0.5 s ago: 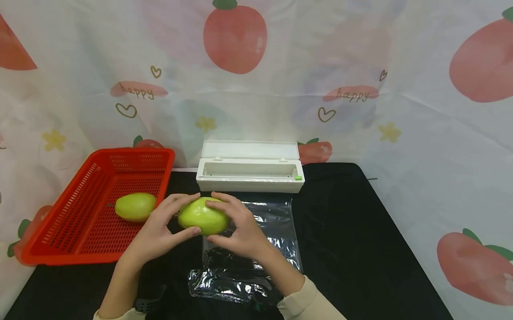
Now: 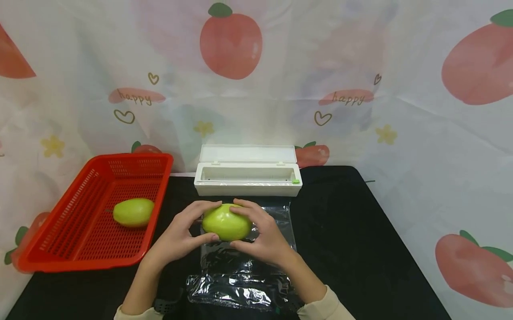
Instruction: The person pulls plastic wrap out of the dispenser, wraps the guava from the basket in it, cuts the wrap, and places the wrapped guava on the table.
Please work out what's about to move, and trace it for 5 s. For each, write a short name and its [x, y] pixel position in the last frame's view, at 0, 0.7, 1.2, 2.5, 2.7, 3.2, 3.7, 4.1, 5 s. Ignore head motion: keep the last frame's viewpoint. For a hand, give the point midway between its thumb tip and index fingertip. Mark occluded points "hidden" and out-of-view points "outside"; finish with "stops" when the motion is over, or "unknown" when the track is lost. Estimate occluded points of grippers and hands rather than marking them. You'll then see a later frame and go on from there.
green guava: [227, 222] [242, 226] [247, 235] [249, 238] stops
left hand: [230, 220] [245, 224] [251, 230] [250, 234] [250, 234] [252, 234] [250, 232] [235, 255] [222, 307]
right hand: [239, 226] [254, 229] [259, 236] [259, 238] [260, 238] [262, 237] [262, 235] [280, 242] [298, 309]

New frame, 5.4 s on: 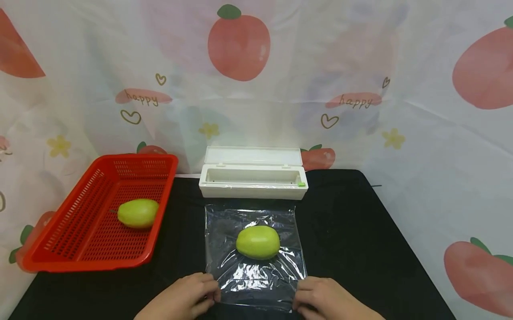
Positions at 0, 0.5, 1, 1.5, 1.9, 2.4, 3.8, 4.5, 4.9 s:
clear plastic wrap sheet: [254, 258] [253, 242] [254, 236] [253, 232] [252, 232] [253, 231] [251, 227] [252, 222] [253, 222]
left hand: [226, 301] [227, 266] [228, 239] [232, 226] [235, 234] [260, 245] [270, 240] [270, 237] [270, 233]
right hand: [305, 307] [306, 266] [300, 235] [296, 227] [291, 233] [289, 234] [274, 239] [273, 234] [272, 228]

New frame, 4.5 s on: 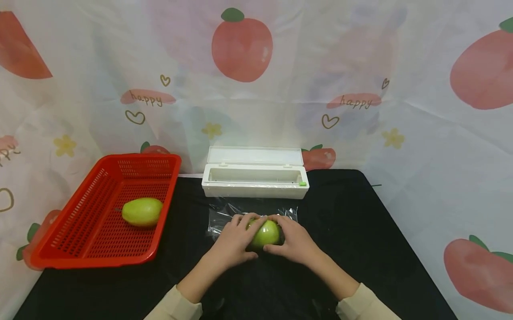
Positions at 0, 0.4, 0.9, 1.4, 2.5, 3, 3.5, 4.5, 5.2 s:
green guava: [261, 233] [261, 231] [262, 228] [261, 227] [257, 224] [257, 220] [259, 215] [260, 209] [258, 206]
clear plastic wrap sheet: [253, 221] [254, 221] [256, 219] [255, 218] [254, 216] [253, 214] [252, 211] [254, 208] [254, 206]
left hand: [272, 235] [272, 231] [275, 230] [275, 227] [263, 221] [263, 228] [268, 225] [268, 213] [266, 204]
right hand: [275, 232] [274, 227] [274, 224] [278, 221] [271, 226] [270, 219] [272, 213] [274, 205] [271, 207]

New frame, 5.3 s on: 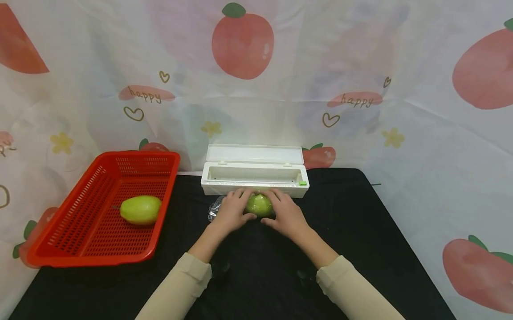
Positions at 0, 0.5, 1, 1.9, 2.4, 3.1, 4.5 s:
left hand: [266, 203] [265, 201] [271, 203] [271, 201] [269, 199] [248, 194] [247, 190]
right hand: [270, 205] [268, 201] [271, 199] [279, 200] [272, 195] stops

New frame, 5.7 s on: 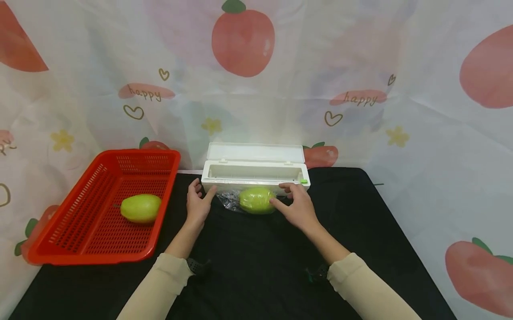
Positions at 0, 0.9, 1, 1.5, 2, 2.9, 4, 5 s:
small green cutter slider: [303, 181] [303, 181] [304, 182] [302, 181] [299, 182] [276, 181] [226, 179] [206, 177]
right hand: [284, 193] [309, 180] [311, 180] [311, 181] [308, 181] [284, 180] [234, 178] [218, 176]

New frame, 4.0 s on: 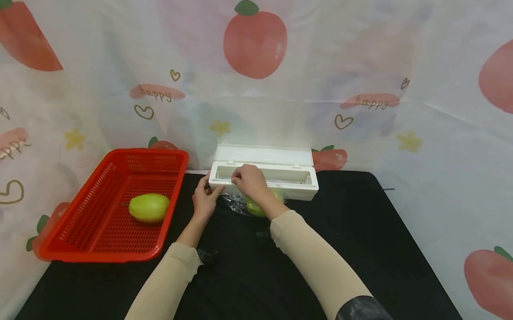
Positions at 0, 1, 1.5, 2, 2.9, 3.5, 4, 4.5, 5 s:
clear plastic wrap sheet: [250, 204] [250, 204] [250, 204] [259, 202] [266, 202] [265, 202] [264, 201] [259, 200] [260, 205]
small green cutter slider: [233, 180] [213, 178] stops
left hand: [227, 179] [224, 181] [225, 184] [248, 185] [283, 196] [282, 204] stops
right hand: [241, 180] [225, 177] [270, 173] [293, 188] [287, 191] [285, 209] [280, 211] [279, 223] [293, 201]

